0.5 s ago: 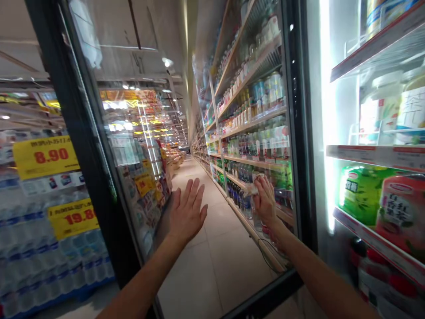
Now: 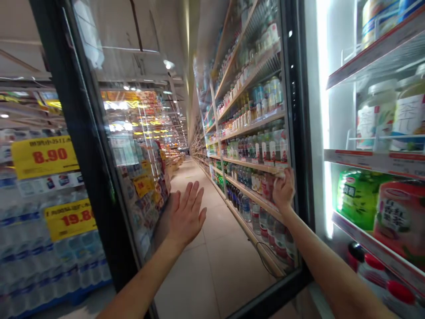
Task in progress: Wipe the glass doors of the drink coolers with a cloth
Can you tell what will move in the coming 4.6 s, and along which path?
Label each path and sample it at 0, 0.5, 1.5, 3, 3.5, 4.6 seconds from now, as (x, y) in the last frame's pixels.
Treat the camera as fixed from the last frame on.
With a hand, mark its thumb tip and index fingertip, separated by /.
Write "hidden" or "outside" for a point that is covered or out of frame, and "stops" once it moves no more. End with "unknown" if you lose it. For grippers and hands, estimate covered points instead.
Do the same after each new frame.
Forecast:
small whitish cloth: (280, 175) (269, 154) (215, 133) (125, 153) (148, 156) (216, 155)
left hand: (206, 208)/(205, 188) (197, 200)/(196, 179) (160, 188)/(156, 165) unknown
right hand: (284, 181)/(286, 170) (268, 159)/(270, 145) (216, 142)/(216, 125) (135, 159)/(119, 143) (154, 161)/(140, 148) (223, 160)/(218, 145)

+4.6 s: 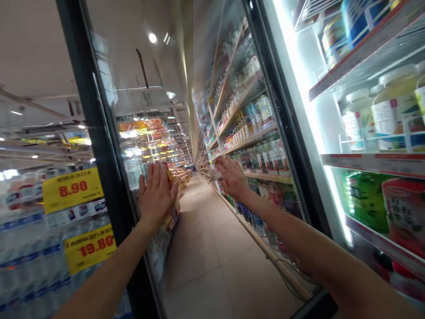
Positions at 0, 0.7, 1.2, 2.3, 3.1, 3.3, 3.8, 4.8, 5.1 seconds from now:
small whitish cloth: (216, 172) (259, 168) (251, 184) (225, 230) (216, 236) (246, 214) (256, 211) (251, 202) (249, 202)
right hand: (224, 175)/(217, 163) (258, 176)/(259, 162) (252, 192)/(251, 178) (229, 234)/(224, 220) (224, 239)/(218, 224) (246, 223)/(245, 208) (254, 221)/(255, 207) (253, 209)/(253, 194) (249, 210)/(248, 195)

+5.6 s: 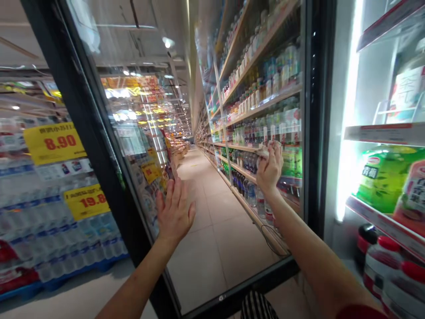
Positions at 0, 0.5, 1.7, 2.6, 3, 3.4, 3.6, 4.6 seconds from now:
small whitish cloth: (264, 152) (259, 149) (230, 179) (225, 175) (242, 168) (218, 176) (224, 167) (198, 195)
left hand: (193, 201)/(187, 183) (193, 202)/(186, 184) (192, 202)/(187, 184) (192, 203)/(187, 184) (191, 204)/(185, 184) (224, 194)/(219, 175) (231, 183)/(228, 165) (195, 205)/(203, 191)
right hand: (261, 160)/(266, 145) (256, 156)/(260, 140) (234, 182)/(230, 168) (228, 182)/(223, 170) (242, 174)/(245, 159) (229, 194)/(231, 167) (248, 177)/(253, 158) (241, 179)/(242, 164)

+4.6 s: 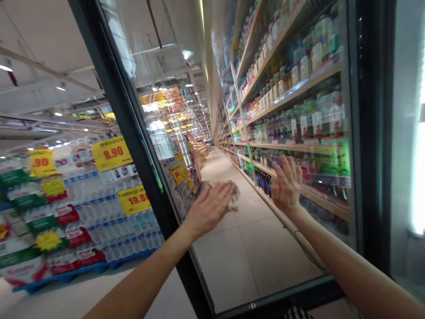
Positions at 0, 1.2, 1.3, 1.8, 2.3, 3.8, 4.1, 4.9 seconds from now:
small whitish cloth: (227, 194) (241, 202) (231, 172) (237, 156) (259, 172) (304, 154) (319, 160) (293, 124)
left hand: (225, 204)/(233, 190) (237, 212)/(247, 203) (231, 191)/(239, 178) (235, 176)/(241, 160) (254, 185)/(265, 169) (305, 171)/(312, 159) (323, 173)/(330, 160) (293, 139)/(302, 125)
right hand: (273, 178)/(273, 161) (275, 179)/(274, 162) (275, 179)/(274, 162) (275, 180)/(275, 163) (289, 184)/(291, 166) (334, 190)/(335, 171) (341, 185)/(342, 166) (316, 149)/(320, 127)

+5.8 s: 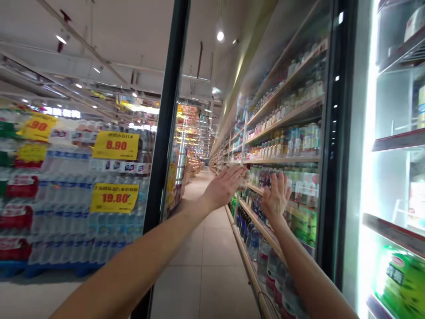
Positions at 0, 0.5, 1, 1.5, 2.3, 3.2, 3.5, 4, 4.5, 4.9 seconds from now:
small whitish cloth: (239, 175) (233, 179) (214, 159) (215, 150) (235, 160) (239, 162) (227, 169) (192, 160) (208, 193) (211, 190)
left hand: (234, 184)/(242, 173) (225, 184)/(236, 177) (216, 171)/(222, 158) (220, 165)/(224, 152) (237, 174)/(242, 162) (240, 175)/(245, 163) (222, 181)/(231, 171) (194, 177)/(199, 164) (201, 201)/(213, 193) (202, 197)/(214, 190)

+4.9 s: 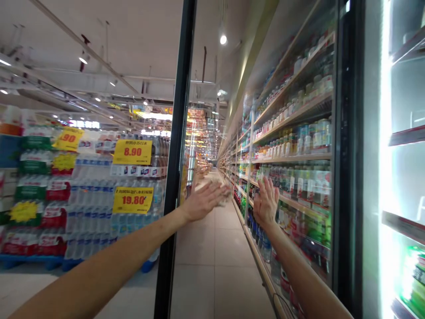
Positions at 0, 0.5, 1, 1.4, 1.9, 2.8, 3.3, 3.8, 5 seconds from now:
small whitish cloth: (222, 191) (235, 185) (231, 178) (250, 187) (271, 189) (250, 209) (263, 217) (277, 219) (237, 238)
left hand: (214, 197)/(225, 191) (232, 195)/(241, 182) (207, 188)/(207, 170) (211, 189)/(209, 171) (212, 190)/(209, 171) (214, 206)/(215, 189) (220, 218)/(222, 202) (219, 218)/(222, 201) (212, 236)/(216, 220)
right hand: (257, 195)/(258, 181) (248, 197)/(248, 181) (235, 187)/(232, 177) (250, 191)/(253, 178) (271, 193)/(272, 180) (251, 213)/(254, 198) (264, 219)/(268, 205) (274, 221)/(283, 209) (239, 242)/(242, 227)

